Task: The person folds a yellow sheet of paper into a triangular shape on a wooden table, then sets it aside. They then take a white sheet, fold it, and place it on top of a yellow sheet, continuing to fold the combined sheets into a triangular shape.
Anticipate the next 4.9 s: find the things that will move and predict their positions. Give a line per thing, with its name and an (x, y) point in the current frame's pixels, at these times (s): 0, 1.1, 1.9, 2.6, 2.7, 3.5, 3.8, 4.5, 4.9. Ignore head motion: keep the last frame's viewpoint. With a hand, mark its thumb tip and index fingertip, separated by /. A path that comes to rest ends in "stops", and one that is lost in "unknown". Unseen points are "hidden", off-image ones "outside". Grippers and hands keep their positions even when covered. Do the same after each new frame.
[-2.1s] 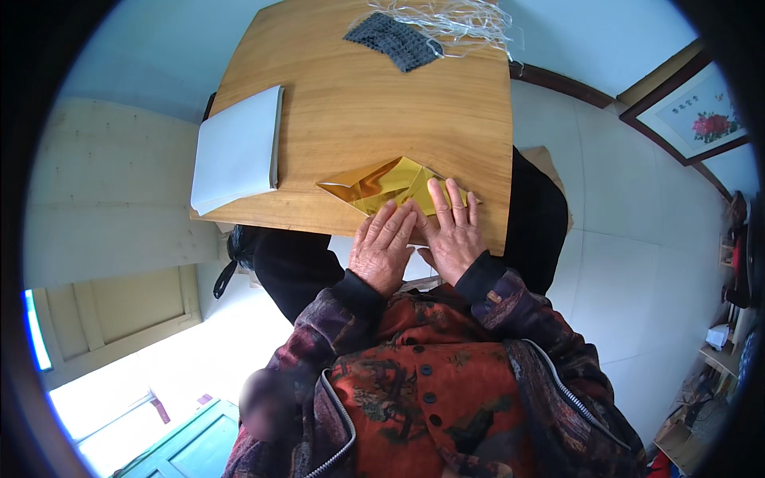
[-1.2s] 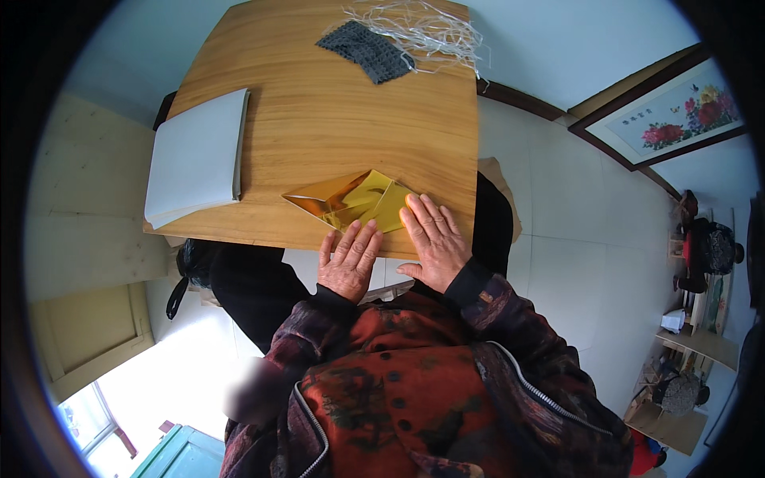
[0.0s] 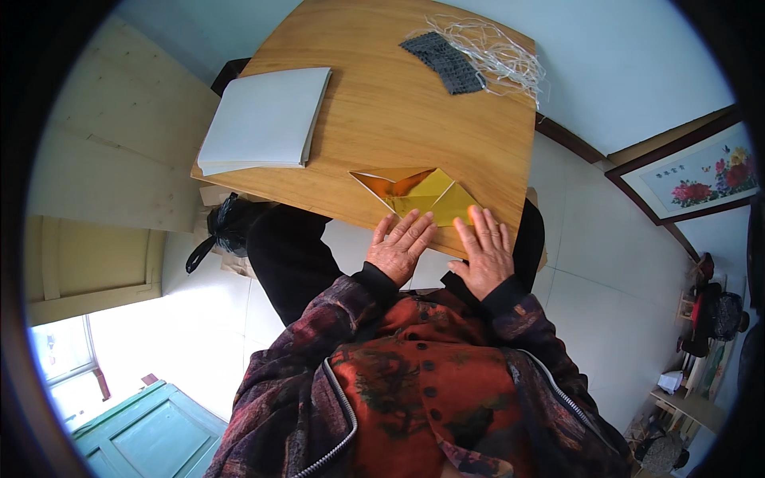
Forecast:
shiny gold folded paper: (423, 198) (422, 196) (420, 197) (415, 194) (416, 193) (433, 183) (425, 219) stops
left hand: (416, 245)/(431, 228) (413, 248)/(429, 227) (393, 178)/(399, 158) (393, 173)/(388, 160) (395, 175)/(390, 163) (411, 177)/(412, 172) (404, 242)/(410, 236) (406, 224)/(403, 221) (405, 208)/(404, 198)
right hand: (452, 264)/(460, 220) (436, 235)/(437, 206) (436, 225)/(447, 188) (435, 217)/(453, 176) (434, 218)/(453, 176) (455, 205)/(465, 183) (452, 220)/(452, 220) (444, 261)/(445, 211) (446, 261)/(445, 220)

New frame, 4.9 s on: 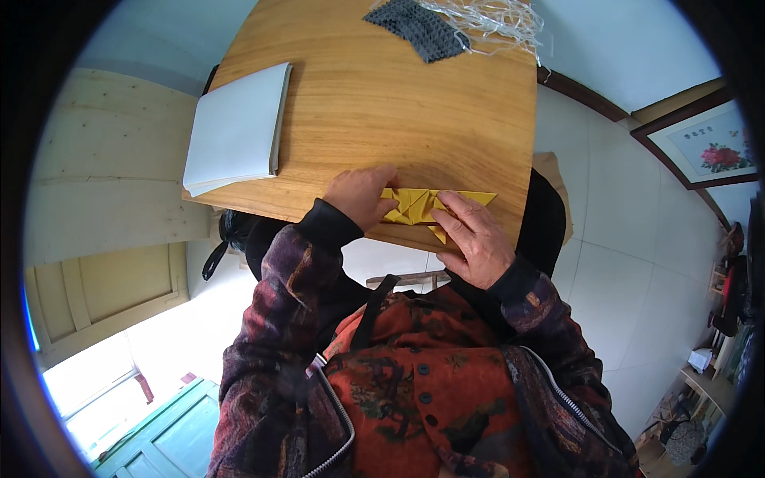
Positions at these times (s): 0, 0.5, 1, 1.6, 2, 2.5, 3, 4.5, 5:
shiny gold folded paper: (415, 206) (417, 208) (414, 208) (412, 202) (417, 201) (422, 202) (423, 201) (405, 188) (400, 179)
left hand: (393, 201)/(391, 189) (392, 204)/(396, 193) (395, 204)/(397, 198) (405, 222)/(400, 190) (423, 257)/(415, 190) (416, 250)/(419, 191) (416, 245)/(420, 190) (414, 231)/(419, 193) (404, 226)/(419, 194)
right hand: (443, 256)/(436, 211) (444, 259)/(440, 214) (425, 266)/(420, 208) (429, 252)/(419, 202) (435, 250)/(421, 200) (463, 261)/(468, 200) (432, 263)/(439, 190) (450, 244)/(442, 235) (436, 210)/(441, 208)

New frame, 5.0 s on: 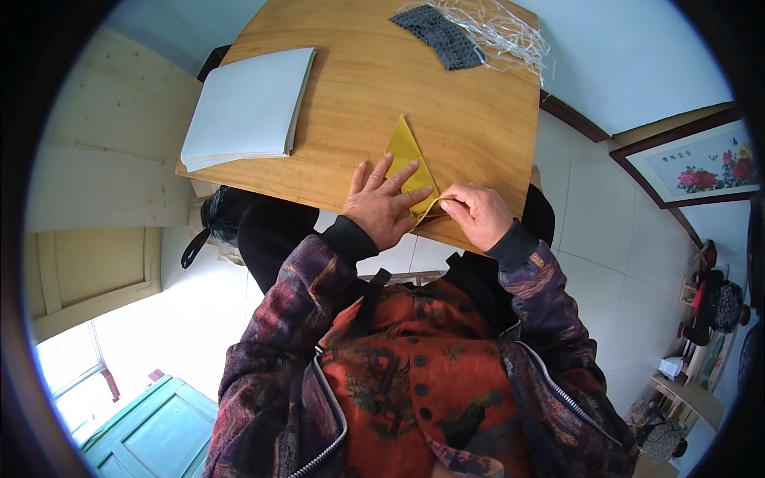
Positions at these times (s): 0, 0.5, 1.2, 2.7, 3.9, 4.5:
left hand: (408, 219)/(425, 190) (399, 211)/(419, 170) (401, 207)/(424, 182) (401, 209)/(421, 182) (404, 211)/(422, 181) (400, 205)/(418, 179)
right hand: (444, 205)/(447, 204) (433, 192)/(444, 188) (443, 192)/(448, 191) (438, 206)/(443, 196) (424, 254)/(410, 218) (457, 254)/(465, 223)

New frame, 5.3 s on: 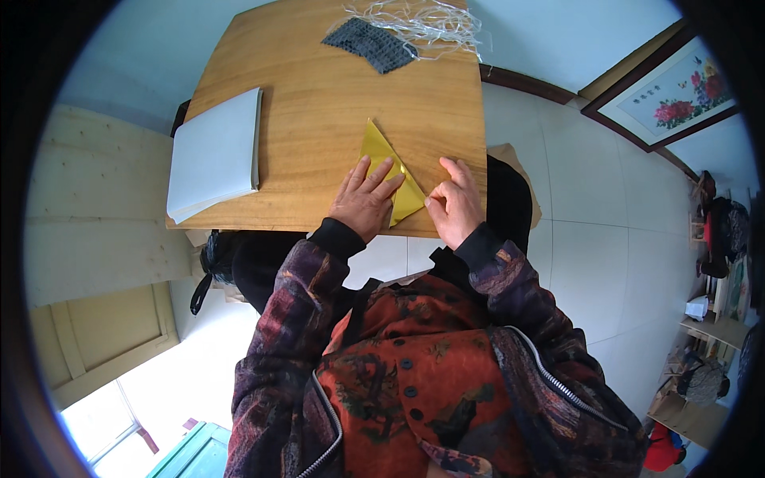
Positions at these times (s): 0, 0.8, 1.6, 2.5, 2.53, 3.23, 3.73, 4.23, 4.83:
shiny gold folded paper: (390, 176) (393, 176) (393, 172) (391, 172) (391, 172) (389, 173) (395, 201) (391, 222) (352, 228)
left hand: (387, 202)/(400, 176) (392, 203)/(404, 178) (393, 205)/(405, 178) (393, 214)/(403, 175) (396, 215)/(402, 175) (389, 215)/(399, 175) (385, 232)/(403, 206) (359, 234)/(352, 210) (351, 223)/(360, 202)
right hand: (429, 200)/(436, 202) (427, 197)/(438, 199) (409, 253)/(405, 199) (410, 253)/(383, 217) (411, 253)/(385, 216) (407, 269)/(384, 232) (433, 235)/(440, 210) (430, 231)/(426, 222) (397, 247)/(389, 231)

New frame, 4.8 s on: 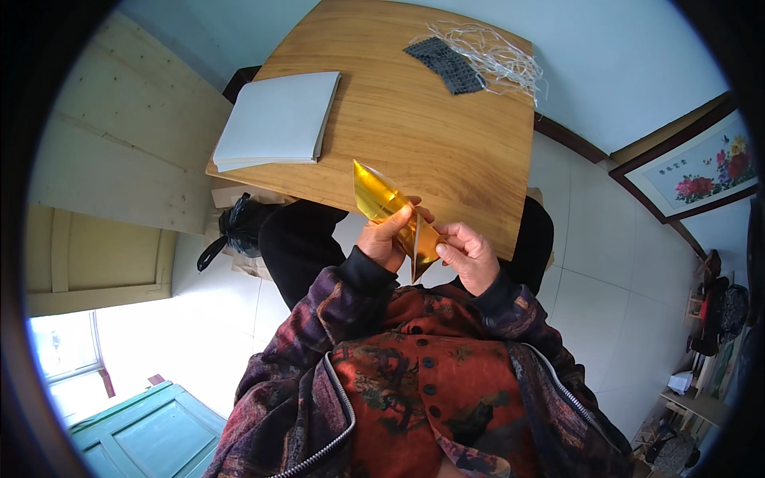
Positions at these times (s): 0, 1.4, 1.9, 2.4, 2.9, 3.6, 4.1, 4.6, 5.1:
shiny gold folded paper: (400, 219) (438, 208) (436, 211) (435, 210) (435, 198) stops
left hand: (402, 213)/(413, 198) (421, 185)/(428, 175) (421, 203)/(434, 176) (422, 216)/(437, 180) (422, 216)/(439, 181) (415, 204)/(435, 172) (418, 204)/(439, 183) stops
right hand: (437, 246)/(431, 232) (448, 205)/(445, 194) (457, 227)/(445, 205) (456, 244)/(447, 224) (455, 225)/(452, 221) (445, 197)/(454, 194) (444, 193)/(453, 195) (444, 191)/(451, 193) (424, 253)/(429, 207)

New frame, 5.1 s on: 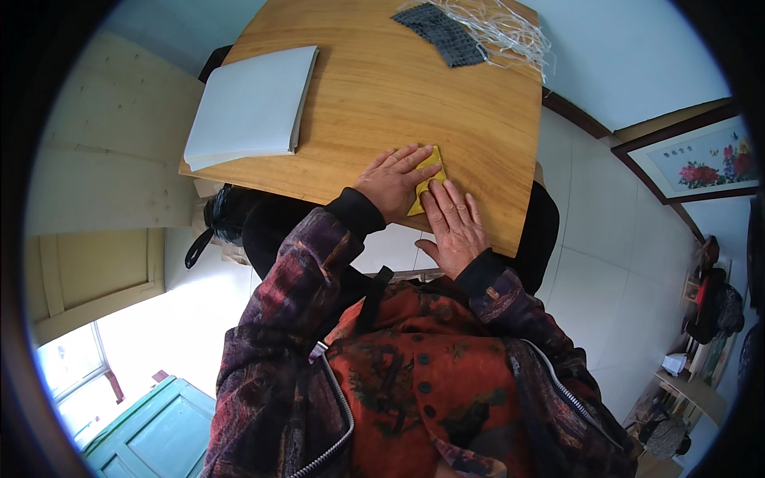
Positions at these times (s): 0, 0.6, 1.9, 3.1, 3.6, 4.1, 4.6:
shiny gold folded paper: (427, 180) (428, 180) (424, 195) (418, 223) (418, 232) (423, 243) (425, 241)
left hand: (412, 188)/(435, 165) (414, 191)/(436, 164) (404, 197)/(425, 175) (396, 213)/(398, 195) (389, 223)/(386, 221) (401, 227)/(401, 200) (409, 236)/(413, 193)
right hand: (420, 244)/(424, 196) (422, 249)/(406, 206) (447, 247)/(449, 230) (455, 238)/(456, 231) (451, 256)/(459, 225) (450, 255)/(454, 240) (469, 244)/(463, 245)

